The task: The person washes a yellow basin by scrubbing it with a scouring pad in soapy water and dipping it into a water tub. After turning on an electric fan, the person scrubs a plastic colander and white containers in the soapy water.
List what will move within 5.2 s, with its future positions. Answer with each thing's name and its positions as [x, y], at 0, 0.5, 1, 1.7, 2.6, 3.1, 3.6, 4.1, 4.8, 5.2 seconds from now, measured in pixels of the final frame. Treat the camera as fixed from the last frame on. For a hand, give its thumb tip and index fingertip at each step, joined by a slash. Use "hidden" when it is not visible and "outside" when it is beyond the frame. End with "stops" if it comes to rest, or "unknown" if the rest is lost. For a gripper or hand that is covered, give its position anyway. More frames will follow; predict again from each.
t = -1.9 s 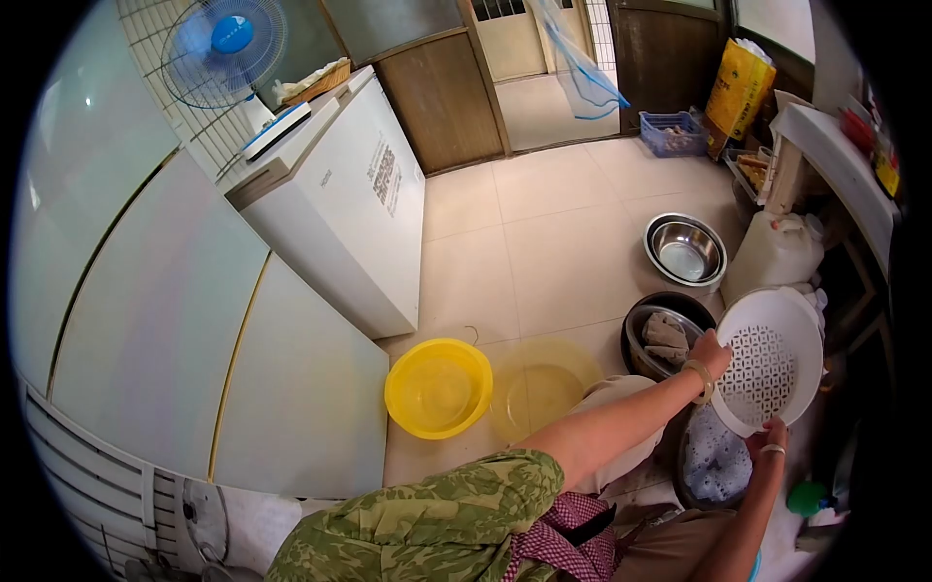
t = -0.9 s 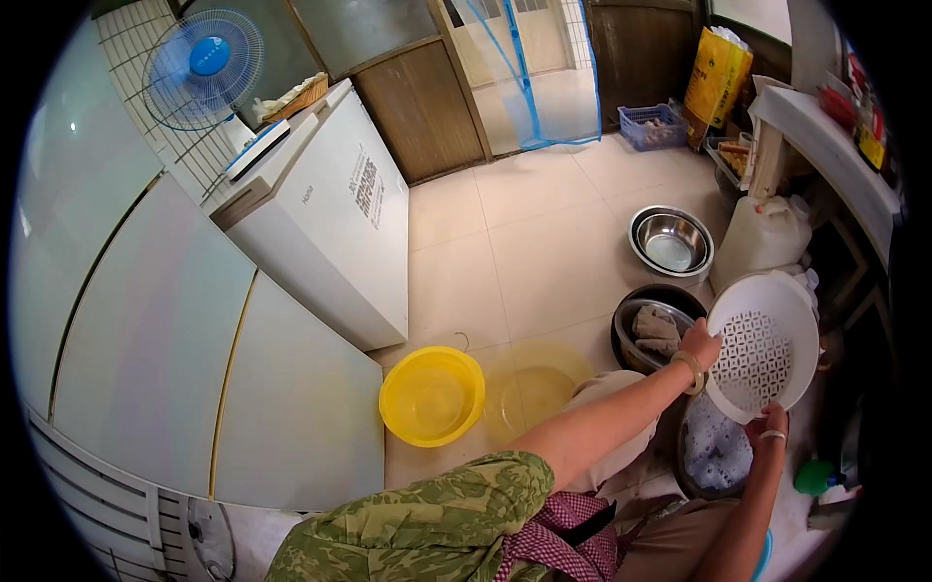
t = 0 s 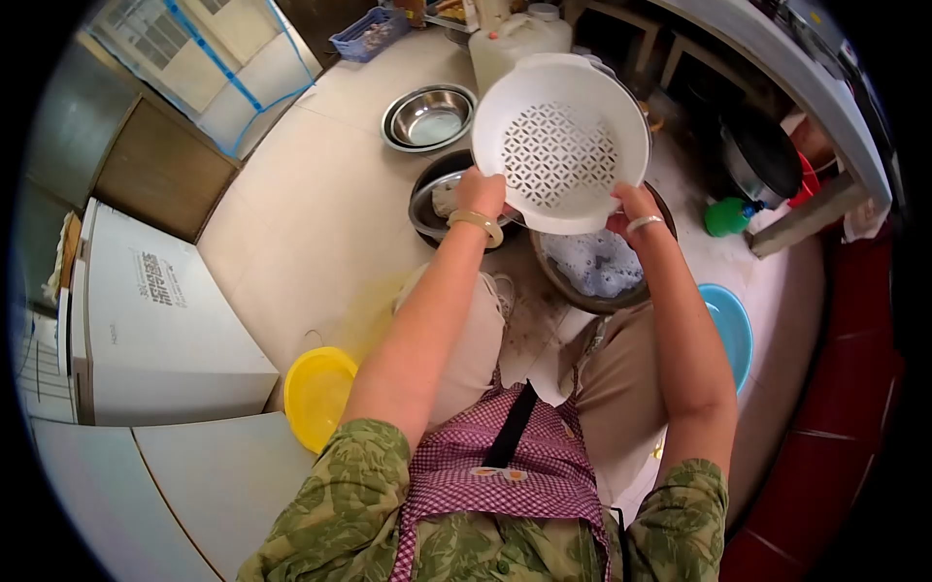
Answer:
white plastic colander: [561, 145] [586, 148] [628, 145] [644, 149] [588, 96] [578, 131] [605, 169] [608, 203] [641, 229] [635, 237]
clear round plastic bowl: hidden hidden hidden hidden [693, 183] [789, 378] [668, 499] [649, 485] hidden hidden
left hand: [499, 180]/[502, 173] [534, 183]/[540, 172] [572, 189]/[584, 173] [579, 194]/[590, 175] [545, 170]/[554, 149] [532, 180]/[538, 165] [561, 195]/[569, 199] [574, 227]/[572, 222] [617, 223]/[604, 226] [616, 204]/[580, 195]
right hand: [611, 189]/[611, 180] [663, 164]/[632, 173] [708, 190]/[685, 178] [696, 198]/[681, 193] [718, 231]/[720, 232] [762, 428]/[757, 422] [648, 510]/[643, 505] [642, 512]/[635, 506] [652, 283]/[657, 277] [648, 254]/[657, 254]

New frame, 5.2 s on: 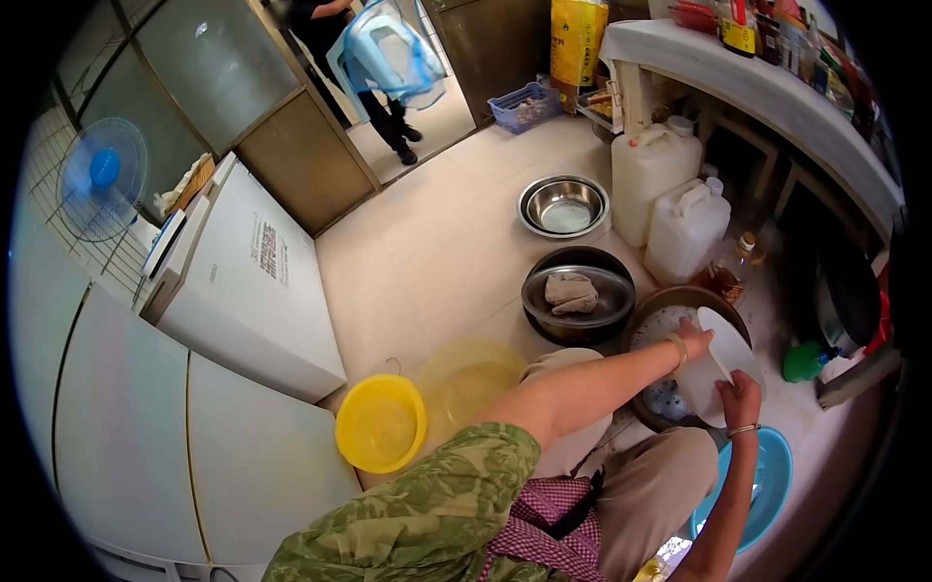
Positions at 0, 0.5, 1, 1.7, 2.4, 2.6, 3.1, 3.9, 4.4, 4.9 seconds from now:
white plastic colander: [717, 367] [686, 359] [690, 355] [678, 353] [691, 366] [690, 369] [677, 355] [685, 355] [696, 359] [656, 348]
bright yellow plastic basin: [380, 423] [380, 423] [380, 423] [380, 423] [356, 381] [364, 387] [376, 430] [406, 451] stops
small transparent plastic container: hidden hidden hidden hidden hidden hidden [361, 404] [361, 404] [337, 407] [394, 446]
left hand: [709, 333]/[682, 318] [655, 274]/[653, 279] [440, 335]/[444, 338] [334, 325]/[337, 339] [332, 364]/[328, 377] [328, 344]/[329, 362] [382, 456]/[374, 453] [349, 423]/[329, 409] [368, 425]/[364, 423] [408, 470]/[397, 466]
right hand: [723, 384]/[731, 386] [707, 357]/[718, 355] [705, 350]/[716, 350] [701, 352]/[708, 352] [719, 363]/[721, 364] [717, 363]/[721, 366] [707, 353]/[710, 355] [719, 358]/[721, 362] [719, 354]/[724, 357] [684, 344]/[690, 348]

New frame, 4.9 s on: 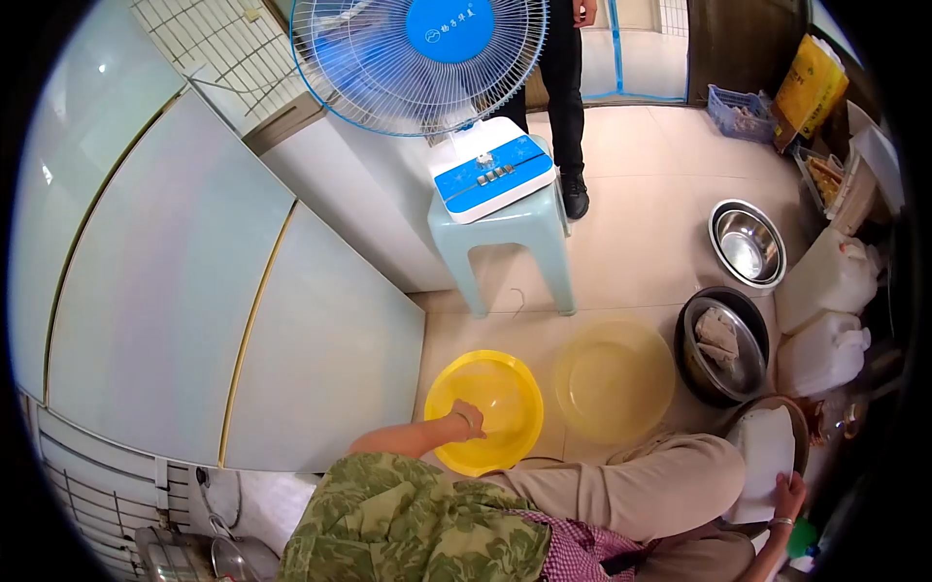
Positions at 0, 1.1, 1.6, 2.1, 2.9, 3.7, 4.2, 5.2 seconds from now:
white plastic colander: [763, 463] [761, 464] [758, 469] [759, 470] [766, 477] [767, 485] stops
left hand: [487, 433]/[476, 421] [486, 192]/[486, 212] [490, 178]/[488, 195] [474, 174]/[477, 196] [642, 323]/[639, 327] [708, 388]/[702, 391] [700, 400]/[694, 401] [685, 402]/[679, 404]
right hand: [781, 477]/[781, 484] [778, 474]/[779, 476] [776, 479]/[776, 484] [778, 479]/[778, 486] [781, 488]/[783, 497] [781, 505]/[780, 511] stops

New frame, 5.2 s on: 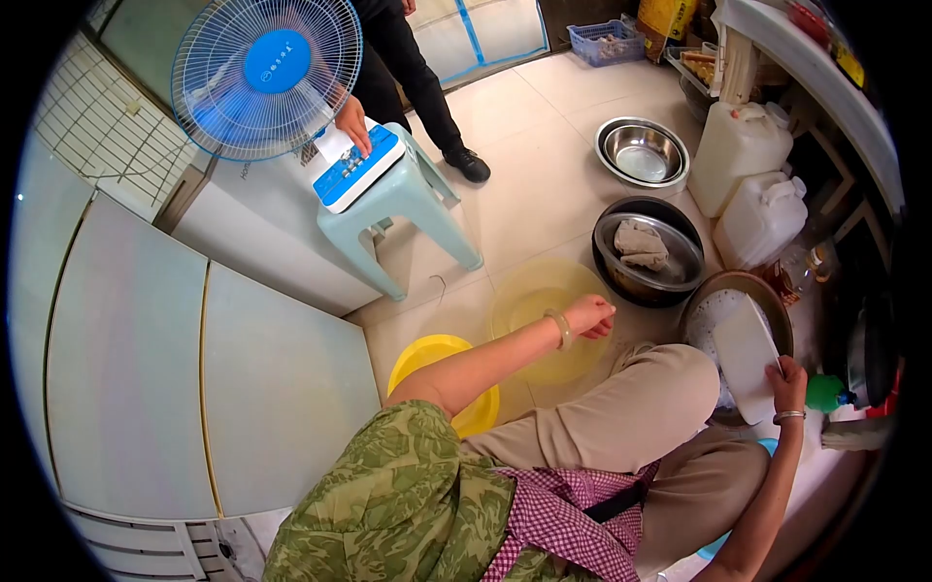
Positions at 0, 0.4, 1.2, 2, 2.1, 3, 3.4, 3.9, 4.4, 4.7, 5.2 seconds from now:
white plastic colander: [747, 358] [749, 361] [753, 361] [750, 305] [746, 308] [741, 298] [745, 289] [742, 307] [739, 324] [733, 321] [727, 318]
gray steel scouring pad: hidden hidden hidden hidden hidden hidden hidden hidden [748, 389] [765, 350] [740, 343]
left hand: [614, 309]/[612, 314] [616, 315]/[614, 319] [720, 302]/[730, 250] [751, 266]/[745, 277] [747, 268]/[741, 278] [742, 257]/[739, 263] [747, 246]/[742, 253] unknown
right hand: [772, 370]/[776, 374] [774, 372]/[777, 374] [771, 365]/[775, 365] [725, 372]/[743, 355] [709, 374]/[725, 356] [730, 366]/[744, 347] [706, 352]/[707, 339] [699, 375]/[703, 367] [759, 386]/[757, 386] [765, 359]/[766, 356] [742, 346]/[745, 341]

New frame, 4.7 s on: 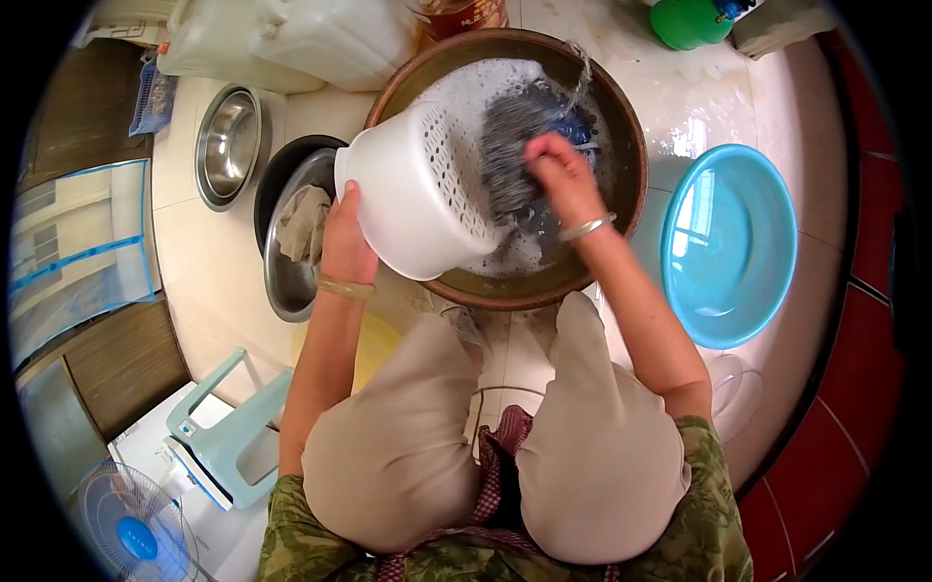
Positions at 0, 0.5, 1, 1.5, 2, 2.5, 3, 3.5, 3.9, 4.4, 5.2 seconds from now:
white plastic colander: [421, 191] [418, 188] [434, 203] [434, 201] [431, 203] [444, 208] [423, 186] [463, 199] [474, 204] [475, 223] [473, 194]
gray steel scouring pad: [513, 148] [474, 181] [505, 185] [515, 156] [493, 160] [490, 129] [500, 157] [445, 94] [460, 105] [433, 123] [472, 108]
left hand: [349, 182]/[376, 172] [343, 179]/[371, 181] [350, 190]/[373, 193] [347, 196]/[375, 193] [346, 195]/[369, 189] [354, 197]/[378, 194] [364, 177]/[386, 190] [411, 192]/[427, 211] [430, 198]/[447, 211] [441, 188]/[445, 206] [426, 199]/[434, 214]
right hand: [529, 159]/[525, 150] [480, 183]/[480, 161] [504, 176]/[510, 165] [504, 171]/[513, 163] [490, 164]/[496, 154] [493, 142]/[494, 134] [499, 168]/[498, 152] [455, 120]/[454, 107] [474, 117]/[469, 100] [452, 148]/[448, 129] [473, 126]/[475, 116]

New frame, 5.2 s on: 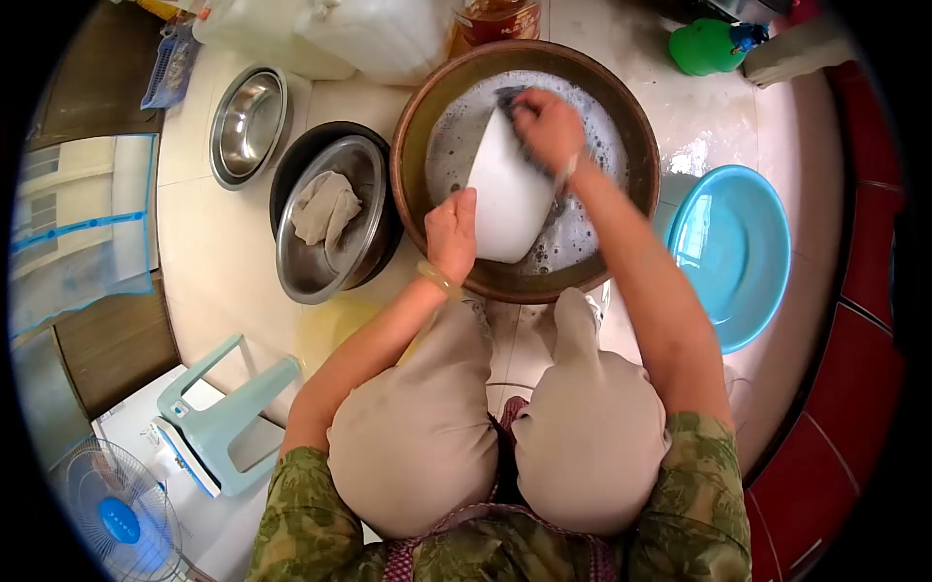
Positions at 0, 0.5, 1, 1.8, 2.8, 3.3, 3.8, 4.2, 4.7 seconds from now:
white plastic colander: [508, 189] [501, 194] [502, 203] [506, 199] [530, 186] [506, 199] [510, 188] [520, 178] [500, 200]
gray steel scouring pad: [514, 111] [522, 116] [503, 119] [518, 123] [584, 157] [541, 122] [549, 118] [570, 136] [526, 134]
left hand: [467, 188]/[468, 205] [466, 177]/[468, 193] [472, 180]/[467, 204] [471, 178]/[468, 202] [478, 168]/[476, 194] [484, 166]/[477, 183] [473, 170]/[471, 197] [460, 170]/[463, 196] [457, 177]/[465, 200]
right hand: [515, 127]/[516, 118] [524, 132]/[526, 118] [517, 142]/[513, 126] [548, 143]/[537, 131] [570, 139]/[563, 126] [546, 148]/[540, 132] [540, 135]/[533, 119] [556, 115]/[547, 111] [542, 152]/[537, 134]

